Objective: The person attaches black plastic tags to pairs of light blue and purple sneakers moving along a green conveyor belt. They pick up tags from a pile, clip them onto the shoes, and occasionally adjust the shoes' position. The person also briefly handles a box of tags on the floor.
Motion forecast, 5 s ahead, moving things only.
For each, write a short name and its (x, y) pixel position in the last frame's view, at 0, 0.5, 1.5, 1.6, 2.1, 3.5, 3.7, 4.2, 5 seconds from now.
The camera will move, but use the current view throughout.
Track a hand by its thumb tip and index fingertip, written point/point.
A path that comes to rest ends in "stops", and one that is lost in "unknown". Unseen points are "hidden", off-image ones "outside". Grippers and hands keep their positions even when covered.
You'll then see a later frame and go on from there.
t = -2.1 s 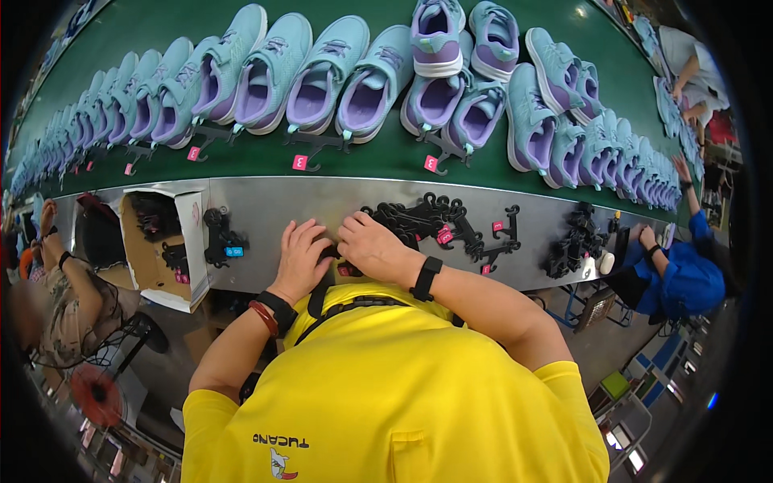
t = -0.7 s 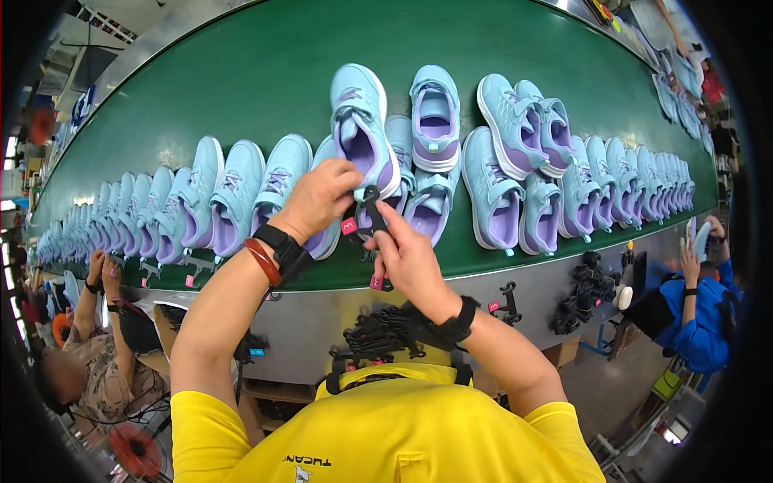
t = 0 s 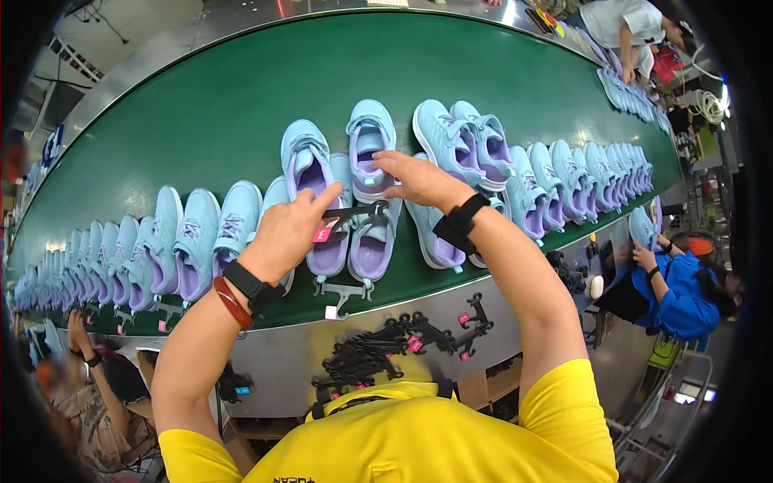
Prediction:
light blue and purple sneaker: (372, 147) (399, 136) (366, 161) (367, 162) (355, 161) stops
light blue and purple sneaker: (447, 142) (447, 142) (447, 142) (447, 142) (444, 144) (439, 140) (437, 141) (440, 141) (438, 157)
light blue and purple sneaker: (487, 145) (487, 145) (487, 145) (487, 145) (487, 145) (488, 144) (497, 143) (509, 141) (482, 150)
black plastic hanger tag with pink label: (348, 217) (349, 195) (351, 203) (359, 201) (346, 206) stops
black plastic hanger tag with pink label: hidden hidden hidden hidden (410, 363) (476, 176) (479, 178) (474, 184) (491, 186)
left hand: (324, 225)/(334, 193) (325, 213)/(330, 208) (314, 209)/(348, 178) (346, 216)/(379, 192) (447, 183)/(461, 165) (451, 184)/(456, 177) (451, 186)/(455, 179) (449, 189)/(461, 181) (403, 274)/(420, 267)
right hand: (385, 194)/(378, 169) (394, 193)/(413, 171) (378, 369)/(375, 362) (376, 371)/(374, 366) (407, 354)/(403, 350) (494, 181)/(496, 168) (498, 182)/(504, 170) (488, 181)/(492, 172) (410, 371)/(404, 361)

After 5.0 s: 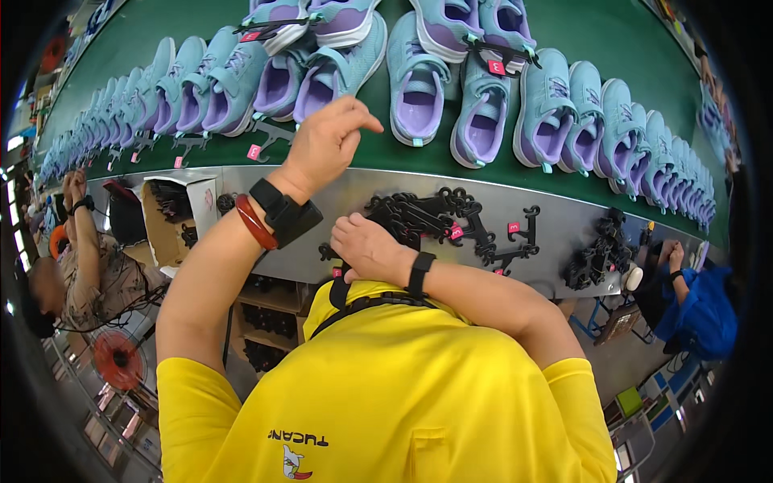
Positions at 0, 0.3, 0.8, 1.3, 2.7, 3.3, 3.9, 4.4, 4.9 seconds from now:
light blue and purple sneaker: (418, 91) (418, 91) (418, 91) (424, 83) (419, 84) (412, 88) (428, 103) stops
black plastic hanger tag with pink label: hidden (338, 258) (429, 168) (424, 168) (447, 160) (447, 162) (441, 179) stops
black plastic hanger tag with pink label: hidden hidden hidden hidden hidden hidden hidden (448, 260) (504, 222)
left hand: (351, 128)/(374, 125) (343, 147)/(362, 140) (403, 143)/(412, 132) (406, 143)/(411, 134) (404, 159)/(433, 144) (408, 154)/(415, 150) (378, 162)/(411, 130) (500, 178)/(525, 165) (514, 158)/(526, 150)
right hand: (349, 262)/(347, 247) (347, 258)/(348, 253) (429, 183)/(426, 191) (425, 184)/(422, 194) (478, 175)/(482, 158) (464, 169)/(472, 159) (465, 232)/(464, 220) (450, 254)/(451, 247) (522, 223)/(519, 224)

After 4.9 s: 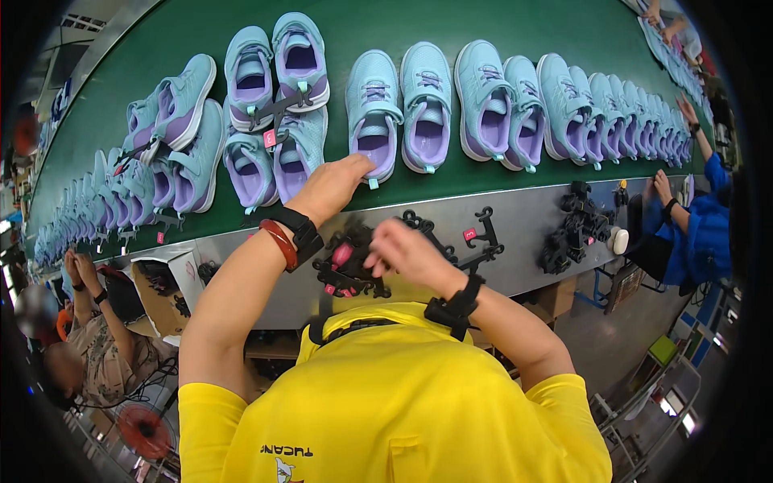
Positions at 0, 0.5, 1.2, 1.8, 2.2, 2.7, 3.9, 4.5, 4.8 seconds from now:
black plastic hanger tag with pink label: (355, 248) (382, 206) (367, 212) (398, 178) (401, 175) (405, 190) stops
left hand: (360, 179)/(371, 167) (361, 175)/(370, 168) (362, 177)/(371, 167) (363, 192)/(384, 176) (366, 185)/(380, 175) (362, 195)/(394, 171) (467, 147)/(469, 144) (469, 174)/(494, 160) (464, 170)/(483, 156)
right hand: (372, 244)/(375, 244) (387, 218)/(376, 211) (378, 217)/(367, 218) (438, 176)/(430, 156) (426, 174)/(433, 160) (447, 169)/(441, 149) (490, 182)/(484, 184) (512, 167)/(507, 164) (520, 175)/(522, 162)

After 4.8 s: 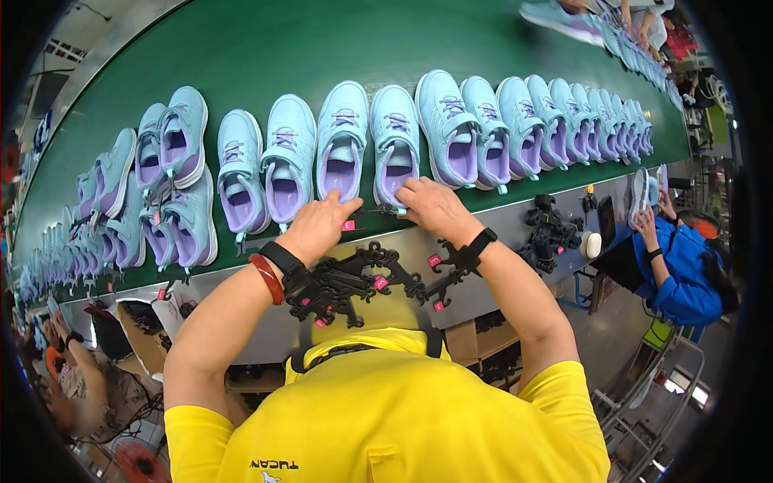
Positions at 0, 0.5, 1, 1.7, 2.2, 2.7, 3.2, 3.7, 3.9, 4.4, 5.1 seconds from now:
black plastic hanger tag with pink label: hidden hidden hidden (396, 309) (491, 200) (487, 202) (496, 204) (491, 188) (492, 187) (492, 200) (492, 200)
left hand: (335, 219)/(358, 201) (343, 215)/(357, 204) (309, 212)/(334, 184) (406, 200)/(424, 186) (437, 184)/(444, 174) (438, 183)/(441, 174) (448, 204)/(458, 190) (434, 198)/(443, 185) (432, 198)/(442, 185) (432, 202)/(459, 179) (427, 191)/(442, 175)
right hand: (405, 214)/(405, 199) (400, 206)/(399, 195) (373, 287)/(370, 279) (391, 296)/(392, 290) (473, 218)/(467, 201) (465, 224)/(461, 205) (473, 196)/(466, 202) (486, 188)/(488, 179) (485, 183)/(486, 178) (501, 176)/(499, 166) (411, 277)/(404, 275)

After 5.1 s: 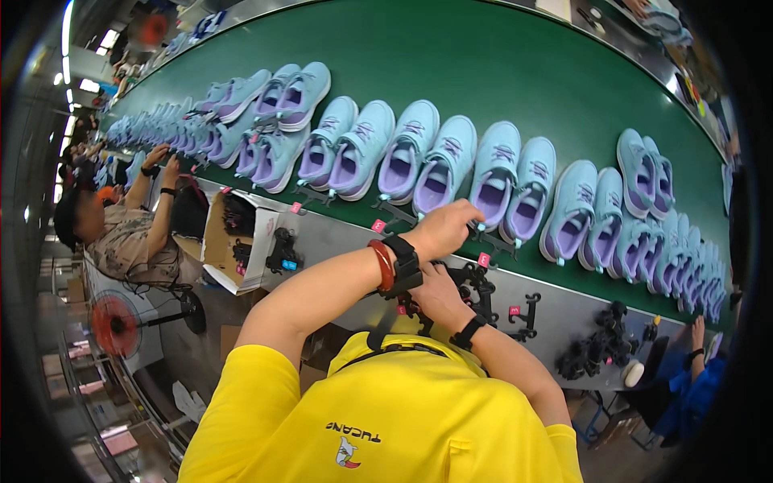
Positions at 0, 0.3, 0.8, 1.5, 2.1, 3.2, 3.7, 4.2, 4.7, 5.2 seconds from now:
light blue and purple sneaker: (568, 211) (568, 211) (565, 205) (560, 203) (555, 200) stops
light blue and purple sneaker: (628, 248) (628, 248) (628, 248) (628, 248) (628, 248) (628, 248) (628, 248) (635, 237) (625, 233) (618, 233)
black plastic hanger tag with pink label: hidden (429, 301) (552, 279) (567, 268) (566, 261) (558, 267) stops
black plastic hanger tag with pink label: hidden hidden hidden hidden hidden hidden (456, 322) (609, 288) (590, 287) (610, 291)
left hand: (462, 225)/(482, 218) (485, 224)/(501, 220) (535, 245)/(550, 242) (545, 267)/(555, 260) (537, 256)/(549, 253) (469, 230)/(499, 223) (472, 249)/(497, 245) (601, 266)/(616, 257) (599, 260)/(602, 256) (598, 281)/(615, 274)
right hand: (415, 295)/(411, 290) (427, 302)/(427, 292) (548, 290)/(553, 276) (592, 267)/(595, 252) (580, 264)/(589, 258) (454, 318)/(451, 304) (465, 331)/(470, 324) (612, 297)/(610, 290) (593, 297)/(584, 288) (623, 283)/(615, 287)

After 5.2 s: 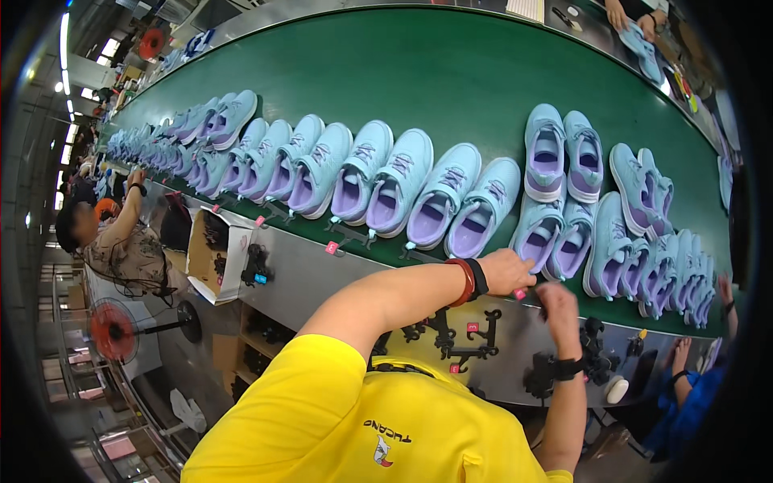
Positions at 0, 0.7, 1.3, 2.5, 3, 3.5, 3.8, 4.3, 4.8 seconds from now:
black plastic hanger tag with pink label: (531, 293) (539, 277) (541, 278) (529, 296) (530, 301) (532, 307) stops
black plastic hanger tag with pink label: hidden hidden hidden hidden hidden hidden hidden (431, 335) (539, 223)
left hand: (515, 283)/(538, 276) (514, 272)/(524, 268) (513, 273)/(525, 269) (511, 284)/(512, 278) (507, 294)/(524, 284) (477, 238)/(506, 226) (464, 232)/(484, 219) (507, 198)/(527, 179) (516, 197)/(526, 192)
right hand: (547, 286)/(540, 290) (554, 285)/(566, 277) (556, 286)/(565, 278) (543, 287)/(551, 277) (554, 287)/(556, 280) (468, 348)/(473, 342) (428, 326)/(431, 305) (441, 343)/(435, 317) (546, 226)/(538, 229)

